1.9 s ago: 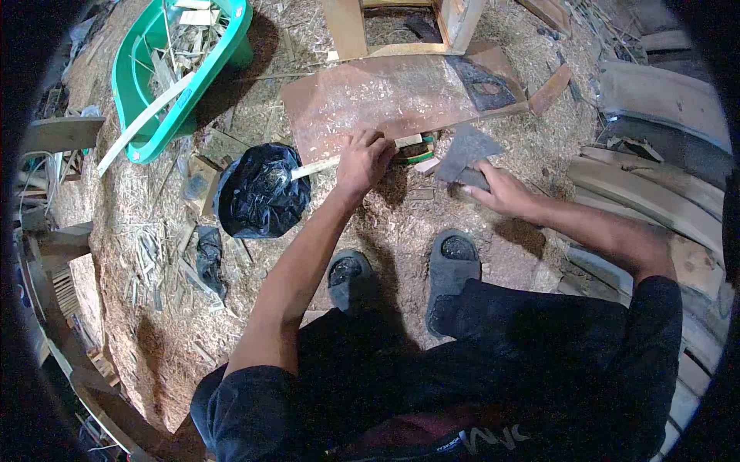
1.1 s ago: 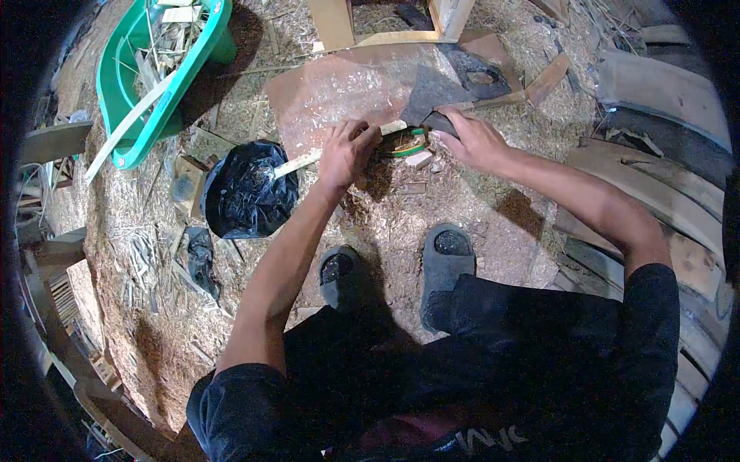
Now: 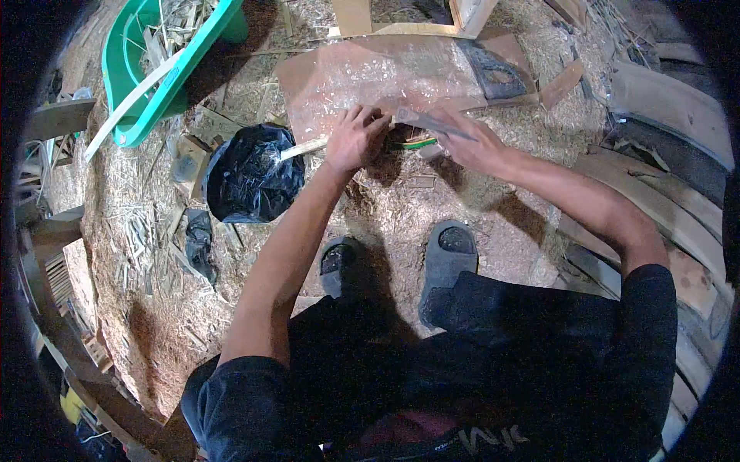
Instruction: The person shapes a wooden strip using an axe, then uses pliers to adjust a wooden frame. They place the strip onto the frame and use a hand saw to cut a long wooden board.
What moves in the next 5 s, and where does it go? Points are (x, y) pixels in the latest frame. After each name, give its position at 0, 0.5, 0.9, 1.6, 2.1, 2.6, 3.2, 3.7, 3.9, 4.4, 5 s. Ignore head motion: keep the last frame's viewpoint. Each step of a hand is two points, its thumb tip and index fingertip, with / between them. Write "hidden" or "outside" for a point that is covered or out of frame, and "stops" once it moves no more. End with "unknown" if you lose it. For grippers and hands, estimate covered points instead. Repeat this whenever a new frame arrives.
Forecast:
axe with dark handle: (439, 127) (421, 105) (419, 105) (419, 86) (414, 96) (414, 81) (416, 93) (416, 78) (418, 90) (412, 76) (415, 92)
right hand: (444, 139)/(427, 114) (438, 130)/(432, 117) (435, 128)/(428, 103) (425, 104)/(421, 83) (426, 107)/(421, 95) (423, 100)/(418, 82) (421, 104)/(421, 91) (424, 94)/(422, 79) (421, 102)/(422, 88) (419, 91)/(416, 76) (421, 105)/(421, 93)

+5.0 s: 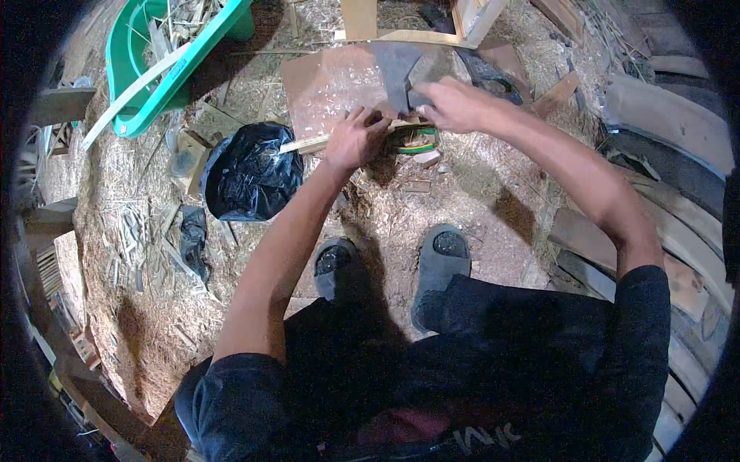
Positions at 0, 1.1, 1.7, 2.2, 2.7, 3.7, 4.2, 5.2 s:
axe with dark handle: (417, 97) (413, 85) (424, 106) (444, 104) (455, 111) (459, 115) (462, 111) (459, 118)
thin pale wooden strip: (333, 137) (332, 137) (333, 136) (344, 118) (404, 75) (386, 112) (384, 124) (338, 139)
left hand: (381, 135)/(387, 120) (380, 138)/(388, 121) (386, 135)/(389, 121) (378, 99)/(378, 100) (404, 65)/(410, 82) (409, 74)/(419, 90) (421, 54)/(440, 77) (378, 132)/(375, 114)
right hand: (423, 110)/(423, 99) (419, 99)/(420, 87) (424, 114)/(422, 99) (436, 109)/(445, 103) (435, 74)/(431, 73) (436, 54)/(436, 50) (439, 36)/(439, 30) (456, 145)/(463, 125)

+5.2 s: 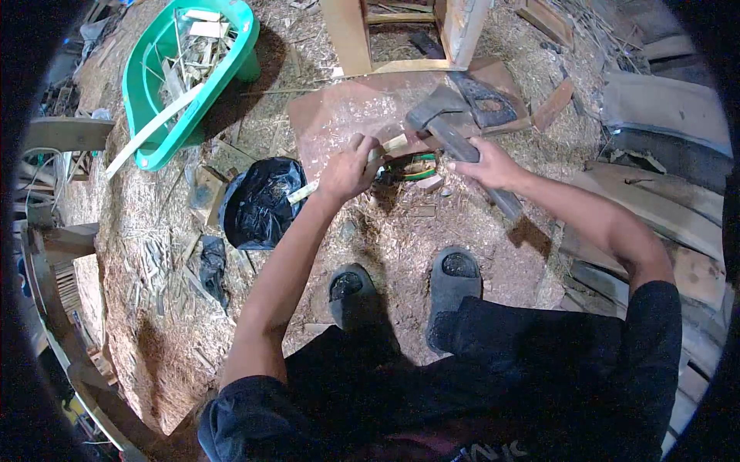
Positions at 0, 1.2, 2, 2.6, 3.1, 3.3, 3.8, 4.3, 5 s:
axe with dark handle: (454, 141) (450, 150) (442, 142) (431, 150) (428, 144) (430, 155) (428, 147) (429, 147) (437, 147)
left hand: (379, 162)/(375, 145) (395, 164)/(398, 148) (391, 166)/(398, 148) (394, 164)/(396, 153) stops
right hand: (453, 167)/(459, 147) (461, 173)/(459, 149) (454, 161)/(449, 134) (455, 168)/(449, 145) stops

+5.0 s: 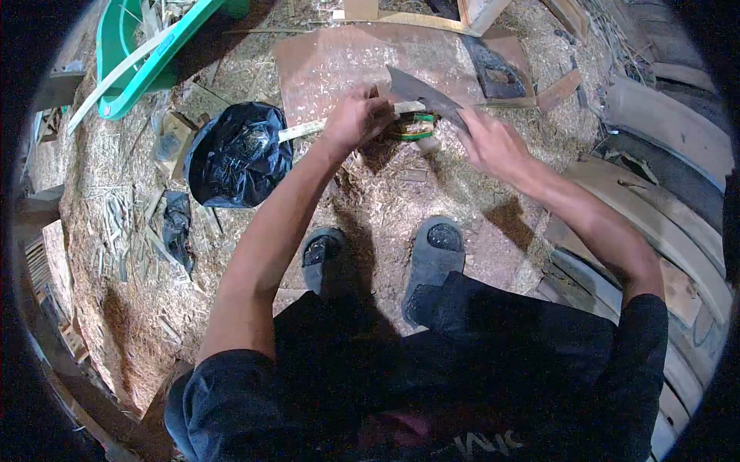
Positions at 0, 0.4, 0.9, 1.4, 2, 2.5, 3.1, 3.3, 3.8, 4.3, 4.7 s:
axe with dark handle: (445, 109) (447, 109) (444, 117) (453, 107) (453, 108) (463, 99) (467, 99) (465, 100) (450, 101) (450, 97) (455, 91)
thin pale wooden strip: (331, 124) (331, 123) (331, 123) (332, 122) (330, 123) (370, 104) (383, 96) (356, 122) (342, 117) stops
left hand: (387, 120)/(389, 108) (385, 121)/(386, 111) (390, 120)/(388, 109) (388, 120)/(386, 112) (390, 116)/(387, 106) (381, 98)/(377, 95) (389, 101)/(380, 92) (392, 107)/(386, 93) (390, 112)/(373, 109) (393, 107)/(374, 103) (395, 108)/(373, 105)
right hand: (462, 132)/(456, 105) (462, 135)/(458, 105) (465, 140)/(452, 110) (466, 133)/(461, 100) (457, 121)/(459, 104) (453, 105)/(457, 107) (455, 104)/(460, 113) (458, 109)/(464, 104) (459, 122)/(463, 100) (463, 117)/(463, 89) (460, 114)/(463, 89)

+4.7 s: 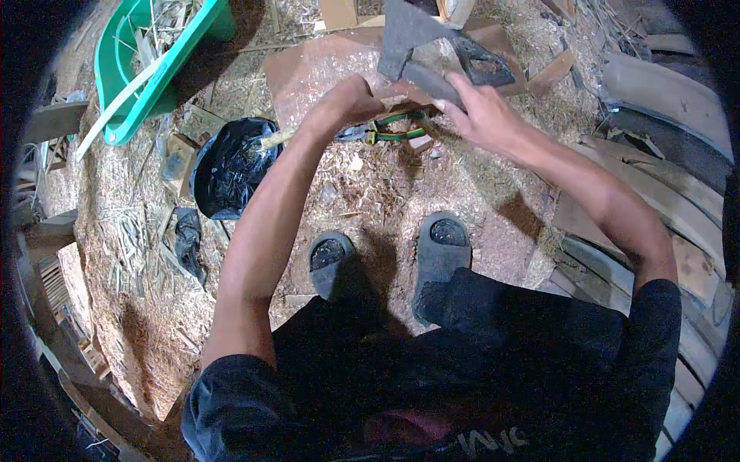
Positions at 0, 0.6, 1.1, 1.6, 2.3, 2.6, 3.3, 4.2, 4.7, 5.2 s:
axe with dark handle: (435, 84) (448, 89) (449, 92) (444, 105) (436, 116) (436, 115) (435, 108) (435, 117) (427, 116) (428, 113)
thin pale wooden strip: (331, 120) (332, 123) (333, 121) (367, 120) (375, 155) (377, 159) (380, 159) (380, 170) stops
left hand: (383, 109)/(362, 109) (380, 109)/(359, 114) (377, 111)/(362, 113) (381, 120)/(377, 135) (385, 132)/(385, 152) (385, 127)/(387, 147) stops
right hand: (442, 106)/(443, 82) (445, 104)/(447, 91) (447, 104)/(449, 87) (443, 118)/(449, 104) (440, 131)/(441, 113) (441, 131)/(442, 113) (443, 128)/(443, 105) (454, 138)/(443, 107) (446, 135)/(433, 106) (444, 133)/(436, 105)

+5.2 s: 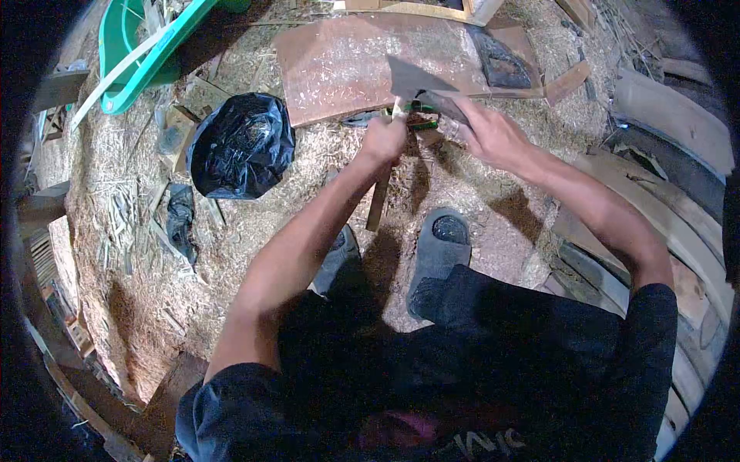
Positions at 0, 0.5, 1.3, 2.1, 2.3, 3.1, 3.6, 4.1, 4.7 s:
axe with dark handle: (445, 106) (448, 104) (449, 111) (453, 116) (461, 108) (445, 112) (448, 109) (480, 114) (478, 121)
thin pale wooden strip: (385, 162) (387, 157) (390, 158) (389, 155) (393, 156) (383, 163) (384, 162) (380, 156) (357, 124)
left hand: (403, 112)/(399, 134) (404, 117)/(403, 134) (402, 114)/(403, 136) (403, 115)/(405, 135) (407, 117)/(410, 137) (400, 116)/(399, 134) (400, 120)/(404, 136) (388, 125)/(381, 149) (359, 86)/(375, 104)
right hand: (459, 128)/(454, 98) (459, 126)/(454, 95) (459, 131)/(455, 101) (464, 134)/(458, 105) (464, 129)/(466, 106) (460, 129)/(453, 99) (460, 135)/(455, 105) (477, 129)/(481, 121) (408, 131)/(407, 124)

